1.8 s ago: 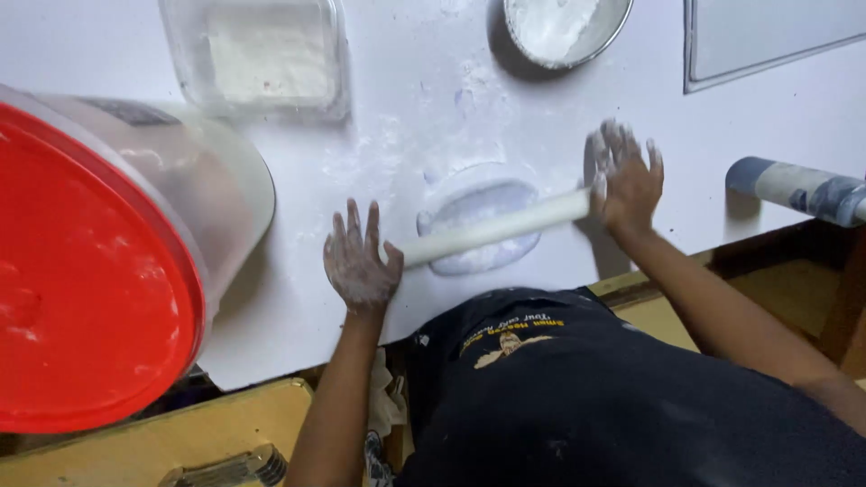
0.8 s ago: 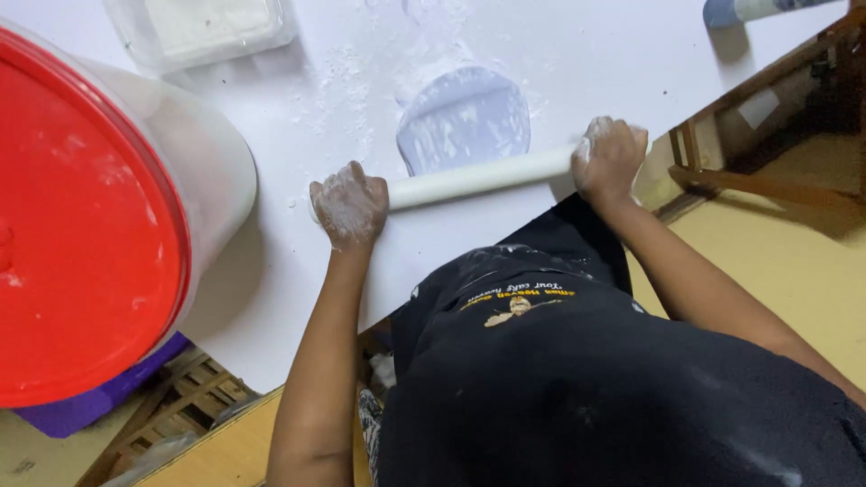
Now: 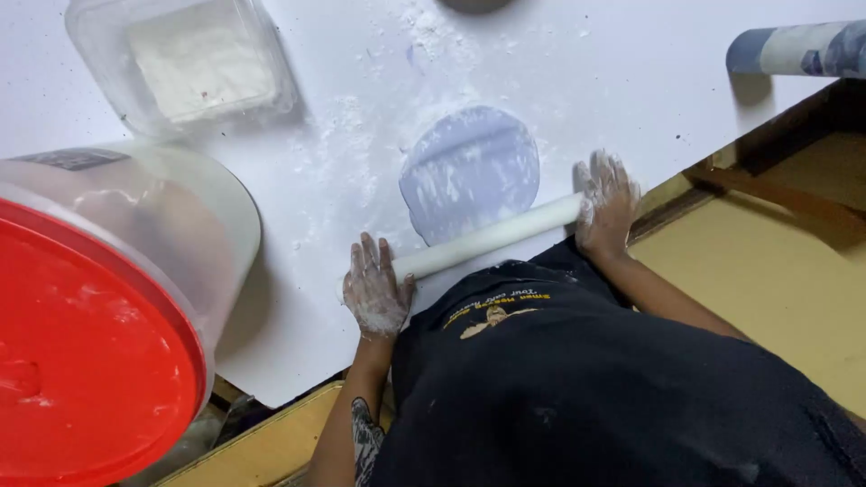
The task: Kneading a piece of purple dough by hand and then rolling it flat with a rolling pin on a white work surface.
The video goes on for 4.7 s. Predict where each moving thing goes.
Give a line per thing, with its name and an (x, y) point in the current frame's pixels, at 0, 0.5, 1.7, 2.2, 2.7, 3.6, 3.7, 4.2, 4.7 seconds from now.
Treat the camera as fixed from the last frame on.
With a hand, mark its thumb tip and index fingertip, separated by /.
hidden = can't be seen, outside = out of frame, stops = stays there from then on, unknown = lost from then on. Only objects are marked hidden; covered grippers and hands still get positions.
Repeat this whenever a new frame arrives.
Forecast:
white rolling pin: (490, 238) (469, 146) (478, 165) (478, 144) (430, 206) (327, 227) stops
purple dough: (470, 176) (470, 176) (470, 176) (470, 176) (470, 176) (494, 227) (494, 235) (483, 199) (481, 120)
left hand: (408, 272)/(380, 235) (340, 144)/(323, 119) (374, 201)/(346, 172) (381, 170)/(342, 133) (405, 313)/(375, 308) (456, 258)/(434, 237) (455, 275)/(415, 254) (436, 195)/(401, 173) (414, 133)/(374, 128)
right hand: (581, 197)/(579, 159) (562, 54)/(589, 25) (585, 86)/(601, 38) (598, 57)/(606, 2) (536, 146)/(543, 128) (519, 240)/(510, 219) (542, 214)/(527, 206) (530, 143)/(529, 113) (557, 95)/(569, 71)

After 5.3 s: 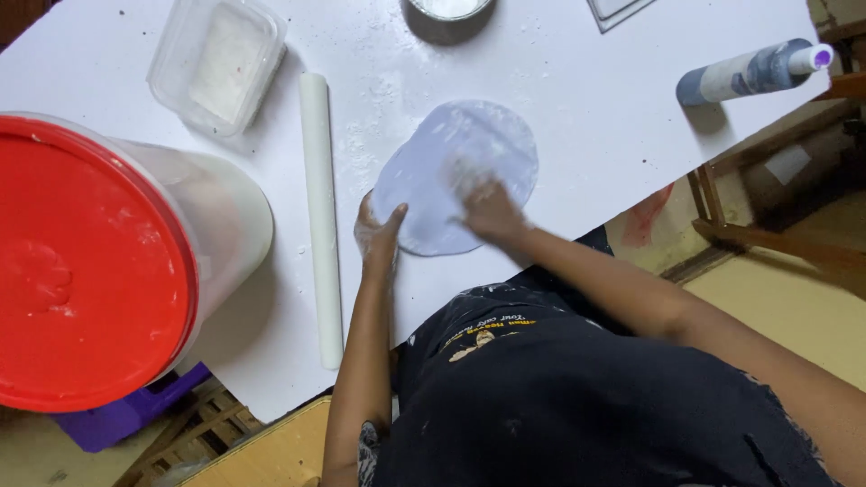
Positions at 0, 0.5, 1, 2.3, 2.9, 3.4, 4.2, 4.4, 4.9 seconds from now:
white rolling pin: (322, 222) (322, 222) (322, 222) (322, 222) (341, 229) (372, 227) (440, 146) (437, 168) (471, 238)
purple dough: (453, 176) (448, 192) (468, 176) (472, 189) (434, 179) stops
left hand: (412, 203)/(380, 190) (424, 210)/(376, 186) (523, 239)/(521, 192) (430, 167)/(411, 162) (373, 248)/(351, 238) (380, 263)/(357, 241) (342, 115)/(332, 138) (348, 142)/(329, 135) (405, 285)/(376, 270)
right hand: (439, 212)/(461, 180) (510, 78)/(511, 76) (427, 23)/(441, 12) (529, 163)/(547, 147) (468, 208)/(488, 180) (458, 166)/(474, 106) (534, 51)/(559, 23) (541, 80)/(556, 58) (553, 173)/(562, 151)

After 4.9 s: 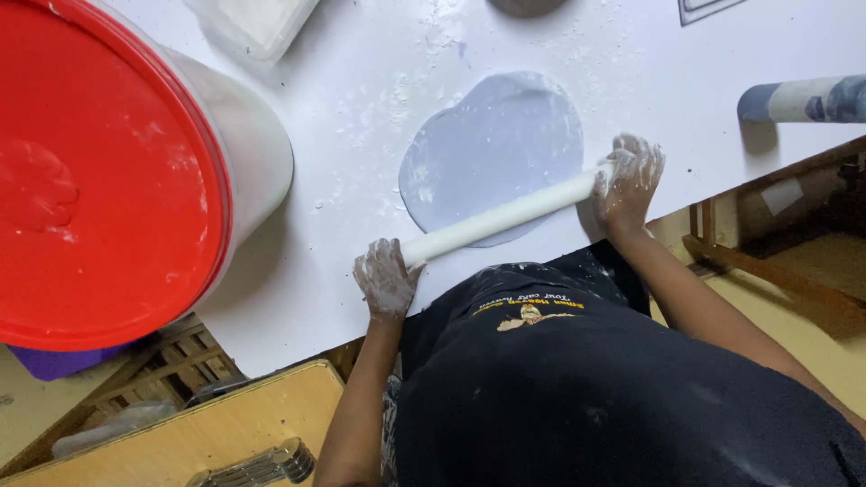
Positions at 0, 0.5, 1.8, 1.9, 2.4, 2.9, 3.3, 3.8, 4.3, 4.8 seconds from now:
white rolling pin: (503, 216) (489, 145) (491, 187) (483, 161) (500, 226) (493, 135) (509, 194) (476, 71) (510, 167) (374, 177)
purple dough: (491, 160) (491, 160) (491, 160) (491, 160) (491, 160) (491, 160) (491, 160) (491, 160) (491, 160) (493, 125)
left hand: (419, 256)/(390, 235) (370, 106)/(352, 101) (373, 212)/(362, 211) (358, 162)/(337, 162) (416, 256)/(392, 222) (386, 80)/(355, 45) (402, 231)/(385, 198) (369, 25)/(348, 23) (430, 250)/(405, 242) (385, 289)/(363, 291)

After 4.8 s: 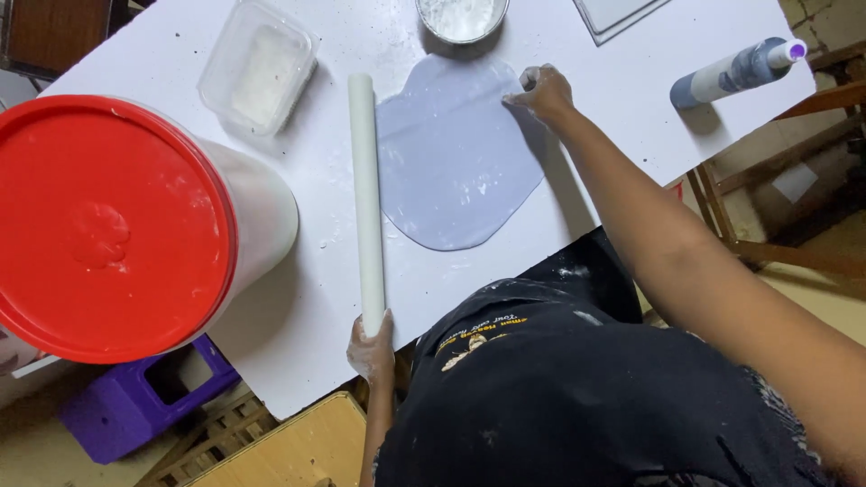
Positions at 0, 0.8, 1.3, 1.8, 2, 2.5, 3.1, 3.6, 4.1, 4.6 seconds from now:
white rolling pin: (367, 214) (337, 208) (337, 208) (337, 208) (340, 204) (437, 195) (491, 100) (479, 164) (487, 85) (494, 180)
purple dough: (460, 153) (476, 141) (471, 167) (473, 173) (475, 152) stops
left hand: (390, 312)/(372, 318) (449, 200)/(422, 214) (405, 205)/(389, 201) (372, 202)/(348, 189) (371, 235)/(327, 235) (408, 240)/(399, 213) (404, 47)/(386, 29) (401, 167)/(383, 144) (405, 20)/(398, 12) (413, 219)/(392, 197)
right hand: (505, 100)/(517, 92) (569, 115)/(565, 114) (559, 164)/(559, 159) (563, 144)/(575, 131) (532, 132)/(568, 105) (525, 151)/(526, 116) (623, 70)/(653, 44) (573, 183)/(601, 161) unknown

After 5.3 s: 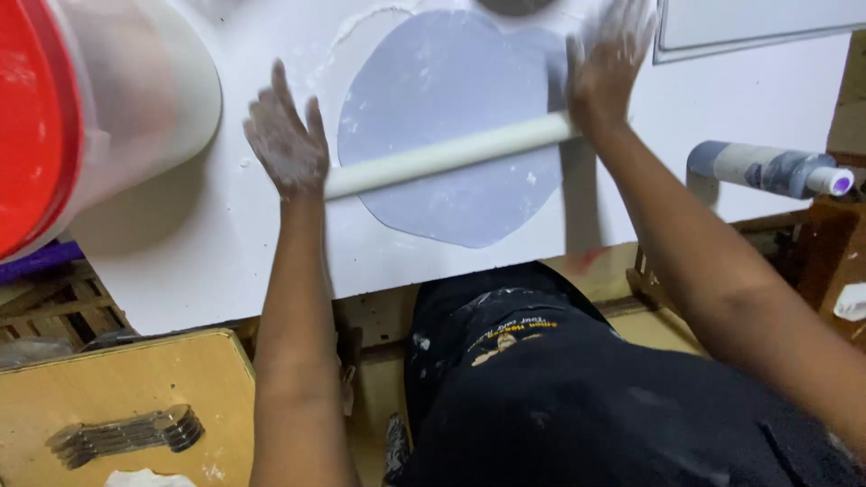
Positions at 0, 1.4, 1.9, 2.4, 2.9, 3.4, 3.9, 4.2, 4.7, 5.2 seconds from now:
white rolling pin: (453, 154) (471, 229) (472, 104) (482, 199) (477, 194) (479, 196) (476, 192) (470, 191) (439, 95) (460, 94)
metal bowl of white powder: (516, 4) (516, 4) (516, 4) (516, 4) outside outside outside outside stops
left hand: (314, 107)/(273, 76) (377, 250)/(377, 217) (339, 28)/(318, 1) (394, 210)/(373, 174) outside outside outside outside (349, 141)/(294, 99) (354, 124)/(304, 73)
right hand: (571, 51)/(597, 33) (557, 237)/(566, 196) (642, 1)/outside (567, 204)/(588, 168) (571, 198)/(592, 170) (569, 202)/(589, 174) (566, 200)/(588, 172) (565, 196)/(583, 166) (559, 32)/outside (597, 21)/outside

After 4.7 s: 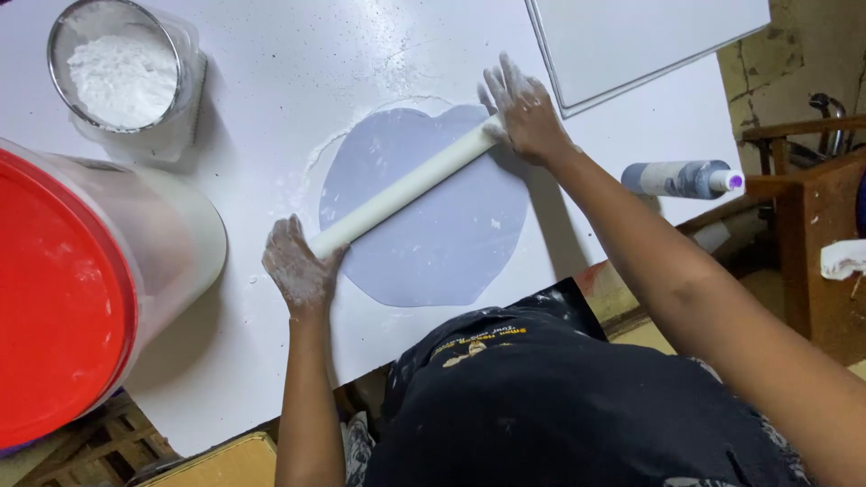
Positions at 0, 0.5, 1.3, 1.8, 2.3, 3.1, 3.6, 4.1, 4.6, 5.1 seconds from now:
white rolling pin: (406, 189) (421, 186) (415, 121) (445, 154) (451, 144) (450, 117) (430, 184) (400, 118) (442, 218) (448, 250)
left hand: (341, 242)/(292, 220) (342, 229)/(297, 202) (312, 82)/(292, 64) (362, 112)/(341, 73) (362, 85)/(339, 59) (354, 26)/(338, 15) (344, 234)/(321, 219) (295, 117)/(283, 119) (332, 205)/(311, 208) (370, 265)/(335, 249)
right hand: (485, 124)/(494, 72) (509, 112)/(510, 82) unknown

